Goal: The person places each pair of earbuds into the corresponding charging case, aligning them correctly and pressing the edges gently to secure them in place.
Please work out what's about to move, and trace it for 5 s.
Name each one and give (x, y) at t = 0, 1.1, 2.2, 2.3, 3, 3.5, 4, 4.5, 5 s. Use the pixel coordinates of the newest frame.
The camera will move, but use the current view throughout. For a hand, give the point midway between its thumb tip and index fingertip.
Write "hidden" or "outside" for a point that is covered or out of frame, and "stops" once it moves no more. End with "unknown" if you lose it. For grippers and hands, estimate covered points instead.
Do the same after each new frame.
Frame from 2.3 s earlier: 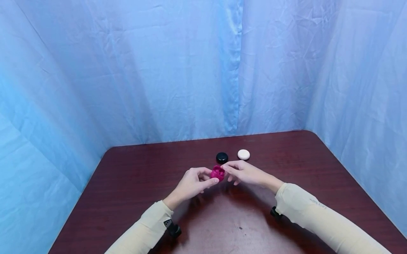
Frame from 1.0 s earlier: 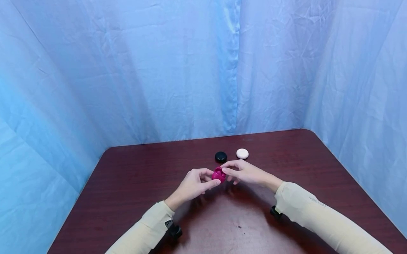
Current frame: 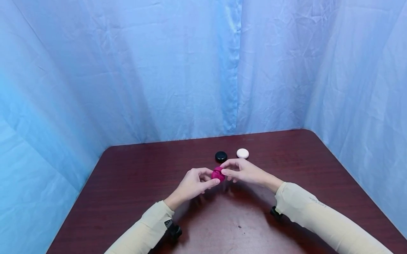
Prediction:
magenta earbud charging case: (218, 175) (224, 176) (245, 166) stops
left hand: (222, 178) (228, 181) (245, 166) stops
right hand: (224, 170) (228, 172) (247, 162) stops

